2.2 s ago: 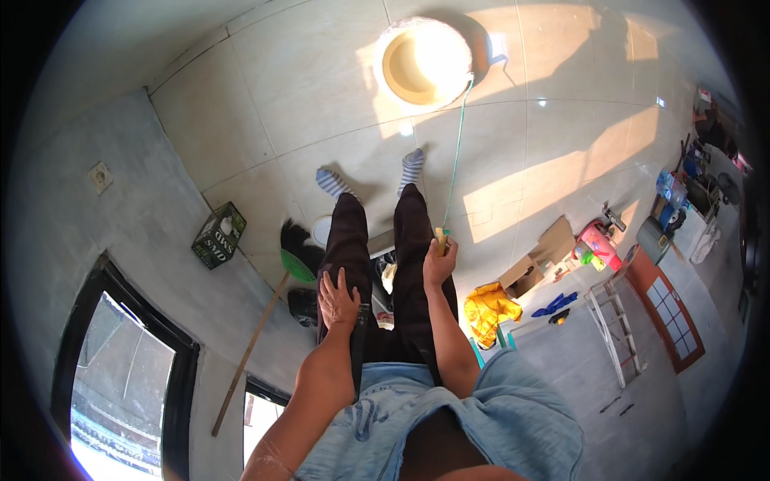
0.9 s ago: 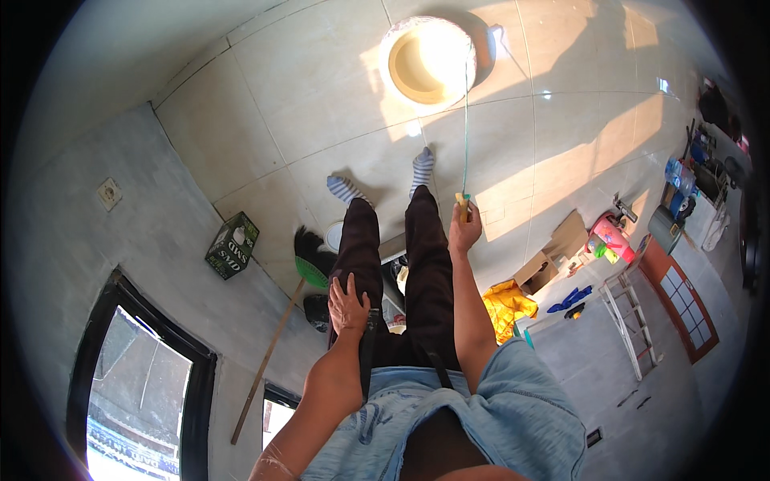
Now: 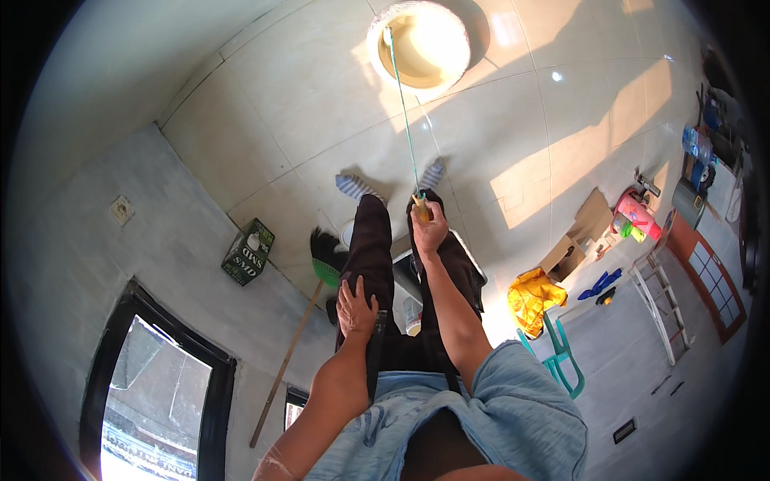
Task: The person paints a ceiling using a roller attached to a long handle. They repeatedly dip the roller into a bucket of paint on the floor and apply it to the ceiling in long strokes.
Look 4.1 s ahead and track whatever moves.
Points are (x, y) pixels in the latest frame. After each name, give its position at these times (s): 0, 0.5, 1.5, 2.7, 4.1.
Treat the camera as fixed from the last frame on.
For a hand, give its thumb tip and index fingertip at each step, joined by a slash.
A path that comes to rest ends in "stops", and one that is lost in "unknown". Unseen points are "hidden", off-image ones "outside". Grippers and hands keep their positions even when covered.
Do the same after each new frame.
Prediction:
long-handled paint roller with green shaft and yellow grip: (404, 118) (438, 144) (462, 134) (441, 137) (460, 130)
right hand: (414, 206)/(422, 203) (483, 222)/(489, 213) (521, 184)/(523, 176) (497, 193)/(501, 186) (495, 221)/(498, 221)

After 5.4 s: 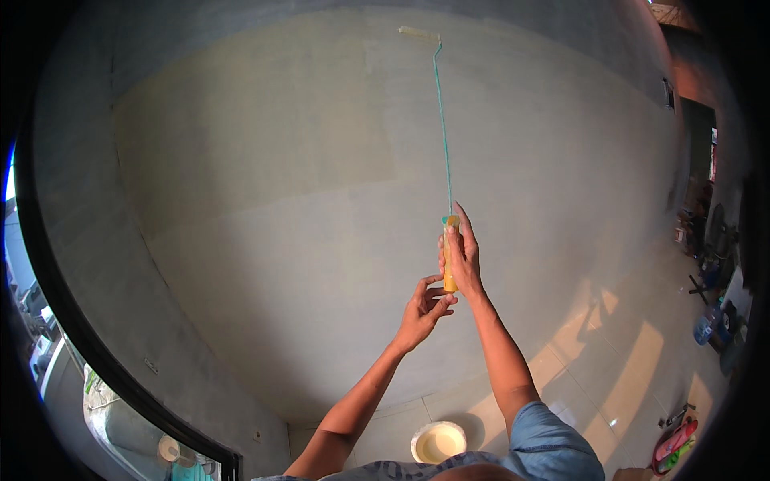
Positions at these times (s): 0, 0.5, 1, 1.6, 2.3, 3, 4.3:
long-handled paint roller with green shaft and yellow grip: (445, 147) (418, 109) (417, 102) (418, 108) (432, 183) (421, 220) (440, 223)
left hand: (449, 295)/(443, 276) (432, 208)/(425, 205) (433, 199)/(425, 196) (437, 208)/(430, 205) (454, 291)/(448, 288) (455, 311)/(448, 309) (478, 312)/(471, 311)
right hand: (450, 227)/(452, 205) (425, 163)/(425, 148) (424, 155)/(423, 141) (427, 166)/(427, 151) (447, 253)/(447, 236) (445, 278)/(442, 268) (466, 281)/(463, 271)

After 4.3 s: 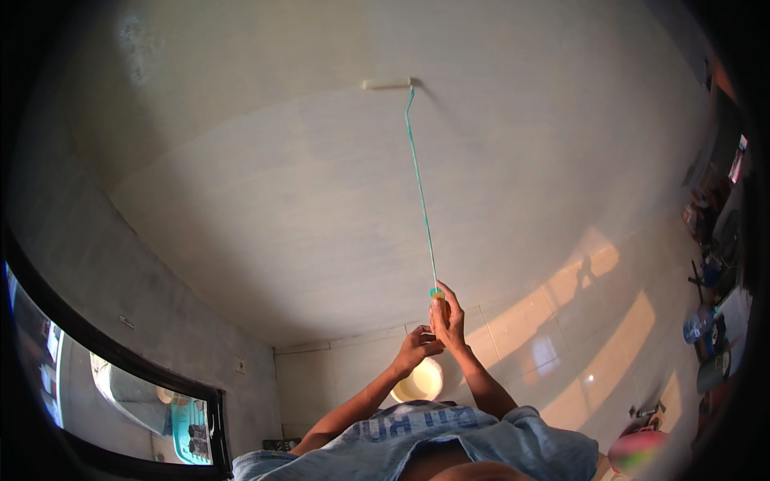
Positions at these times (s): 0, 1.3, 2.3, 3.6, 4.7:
long-handled paint roller with green shaft and yellow grip: (421, 197) (423, 82) outside (440, 40) (471, 175)
left hand: (441, 342)/(437, 332) (431, 272)/(427, 254) (429, 188)/(421, 171) (452, 224)/(446, 212) (484, 320)/(477, 312)
right hand: (435, 301)/(435, 282) (429, 201)/(432, 171) (421, 89)/(428, 61) (446, 145)/(449, 120) (482, 277)/(484, 257)

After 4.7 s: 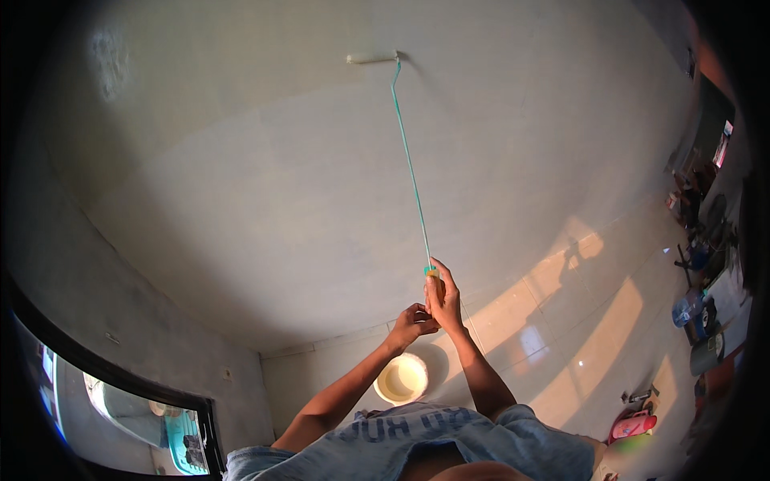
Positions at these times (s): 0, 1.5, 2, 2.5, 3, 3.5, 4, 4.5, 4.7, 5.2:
long-handled paint roller with green shaft and yellow grip: (413, 177) (432, 174) (428, 112) (390, 34) outside (378, 38) (415, 175) (448, 211) (448, 211) (384, 220)
left hand: (437, 321)/(431, 313) (452, 324)/(446, 314) (447, 294)/(443, 283) (421, 236)/(416, 221) (395, 184)/(389, 169) (413, 220)/(406, 210) (419, 310)/(415, 295) (461, 313)/(458, 300) (464, 311)/(461, 299) (416, 331)/(410, 315)
right hand: (429, 279)/(430, 259) (446, 280)/(448, 260) (441, 238)/(443, 211) (410, 150)/(412, 123) (374, 84)/(383, 61) (395, 138)/(398, 111) (431, 288)/(433, 262) (461, 322)/(466, 300) (464, 326)/(469, 302) (418, 338)/(417, 316)

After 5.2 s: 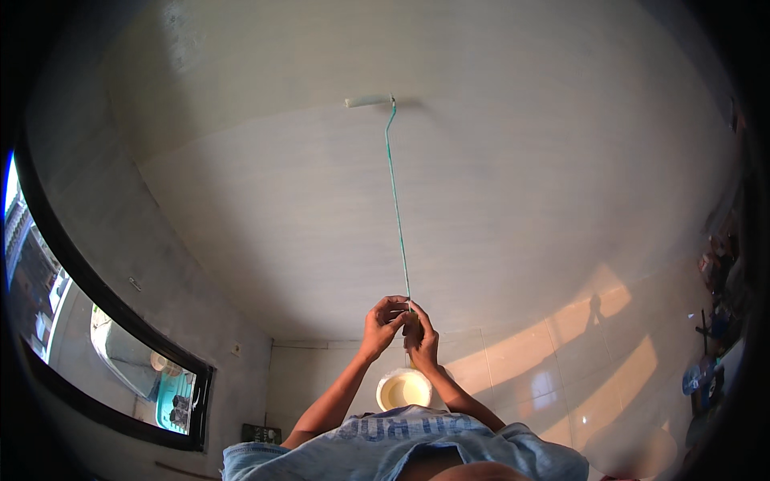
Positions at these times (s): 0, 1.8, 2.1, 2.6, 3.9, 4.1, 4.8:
long-handled paint roller with green shaft and yellow grip: (397, 214) (332, 60) (328, 34) (335, 70) (384, 207) (382, 226) (369, 227)
left hand: (408, 313)/(406, 300) (345, 255)/(355, 242) (344, 244)/(355, 228) (344, 251)/(356, 235) (367, 277)/(375, 268) (373, 285)/(379, 277) (372, 298)/(377, 289)
right hand: (410, 323)/(412, 302) (342, 139)/(352, 119) (337, 103)/(350, 82) (351, 157)/(364, 133) (380, 306)/(388, 287) (377, 325)/(384, 306) (365, 322)/(373, 305)

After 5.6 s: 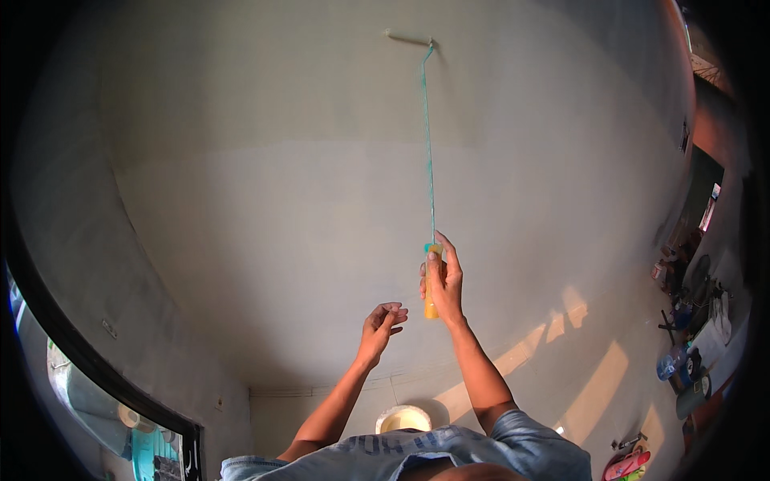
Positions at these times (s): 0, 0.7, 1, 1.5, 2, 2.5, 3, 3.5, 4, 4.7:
long-handled paint roller with green shaft and yellow grip: (430, 166) (460, 41) (463, 34) (461, 51) (445, 100) (420, 195) (404, 248) (413, 256) (414, 241) (453, 120)
right hand: (431, 255)/(433, 235) (466, 100)/(467, 87) (468, 94)/(470, 81) (464, 112)/(467, 99) (448, 171)/(450, 154) (421, 287)/(424, 268) (407, 337)/(410, 321) (414, 345)/(417, 329) (419, 324)/(421, 309) (458, 186)/(459, 172)

